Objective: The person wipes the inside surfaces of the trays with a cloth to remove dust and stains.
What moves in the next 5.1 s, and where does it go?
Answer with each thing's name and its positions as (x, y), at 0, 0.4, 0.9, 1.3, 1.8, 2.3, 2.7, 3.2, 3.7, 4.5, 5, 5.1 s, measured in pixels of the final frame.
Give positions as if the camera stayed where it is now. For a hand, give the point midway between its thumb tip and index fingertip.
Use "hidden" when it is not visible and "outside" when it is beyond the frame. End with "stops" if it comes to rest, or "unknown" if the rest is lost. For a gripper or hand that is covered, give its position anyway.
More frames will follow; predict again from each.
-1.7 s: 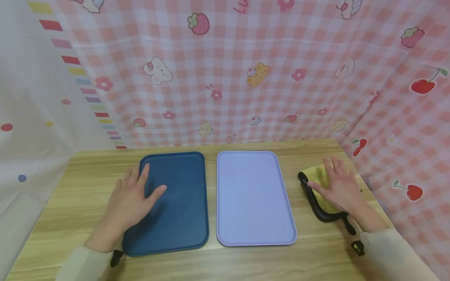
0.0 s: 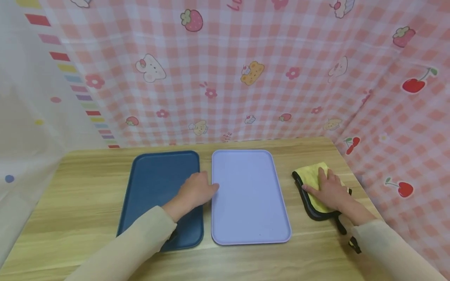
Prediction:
lavender plastic tray: (247, 194) (248, 195) (248, 195) (251, 194) (255, 194) (255, 194) (255, 185) (249, 179) (250, 180) stops
yellow cloth with black trim: (320, 190) (320, 190) (322, 192) (322, 191) (322, 190) (325, 187) (329, 179) (334, 166) (329, 148) (280, 143) (271, 145) (269, 144)
left hand: (212, 180) (214, 186) (214, 190) (222, 187) (231, 186) (231, 187) (227, 180) (221, 176) (222, 178) (225, 179) stops
right hand: (307, 175) (307, 177) (309, 179) (310, 180) (312, 179) (318, 174) (322, 164) (328, 152) (324, 134) (278, 137) (266, 136) (265, 135)

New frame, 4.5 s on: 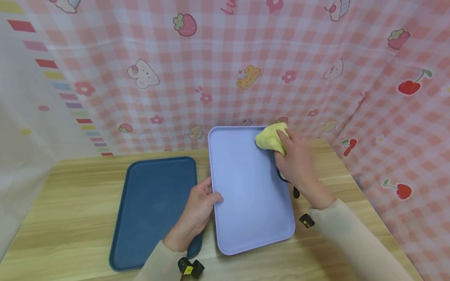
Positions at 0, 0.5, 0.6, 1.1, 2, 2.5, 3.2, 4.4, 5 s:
lavender plastic tray: (250, 187) (250, 187) (250, 186) (249, 186) (244, 183) (242, 181) (241, 179) stops
yellow cloth with black trim: (278, 147) (268, 149) (266, 148) (255, 146) (229, 145) (220, 146) (226, 154) (257, 143) (260, 149)
left hand: (223, 185) (222, 187) (222, 187) (222, 188) (219, 186) (218, 184) (216, 181) (214, 180) (213, 179)
right hand: (275, 141) (263, 140) (262, 139) (249, 138) (224, 140) (212, 145) (218, 160) (250, 140) (255, 140)

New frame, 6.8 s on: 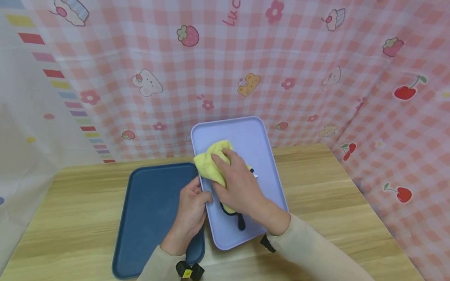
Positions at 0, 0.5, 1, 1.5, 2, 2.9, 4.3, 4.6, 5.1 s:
yellow cloth with black trim: (222, 170) (222, 172) (233, 168) (251, 164) (257, 164) (246, 179) (228, 190) (232, 191) (251, 189)
left hand: (213, 183) (212, 181) (212, 181) (211, 181) (211, 181) (210, 181) (210, 173) (210, 177) (208, 179)
right hand: (213, 167) (212, 173) (225, 173) (242, 165) (252, 159) (241, 170) (220, 190) (223, 193) (243, 192)

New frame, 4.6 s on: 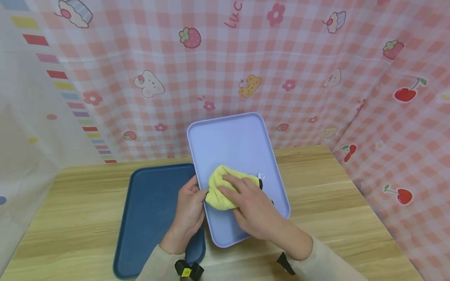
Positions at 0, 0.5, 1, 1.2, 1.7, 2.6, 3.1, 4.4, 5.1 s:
yellow cloth with black trim: (233, 191) (252, 190) (266, 188) (268, 189) (267, 196) (270, 208) (261, 214) (240, 215) (244, 193)
right hand: (224, 194) (244, 193) (258, 187) (261, 185) (262, 188) (265, 208) (255, 216) (232, 219) (237, 195)

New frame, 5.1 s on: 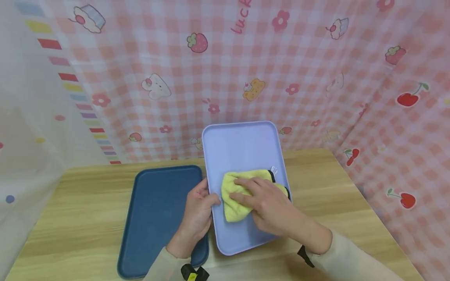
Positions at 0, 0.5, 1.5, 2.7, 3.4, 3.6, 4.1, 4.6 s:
yellow cloth with black trim: (247, 194) (243, 181) (237, 161) (252, 147) (252, 158) (252, 165) (251, 185) (252, 203)
right hand: (241, 197) (235, 182) (228, 161) (244, 144) (243, 158) (242, 165) (241, 185) (245, 204)

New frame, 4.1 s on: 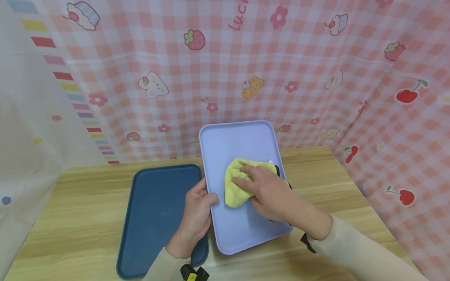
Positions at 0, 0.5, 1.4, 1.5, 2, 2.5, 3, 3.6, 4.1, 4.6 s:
yellow cloth with black trim: (250, 183) (251, 202) (266, 217) (267, 216) (264, 199) (258, 176) (254, 155) (259, 147) (268, 145) (269, 150)
right hand: (240, 184) (244, 203) (260, 220) (261, 218) (256, 197) (250, 172) (249, 150) (255, 139) (264, 135) (265, 140)

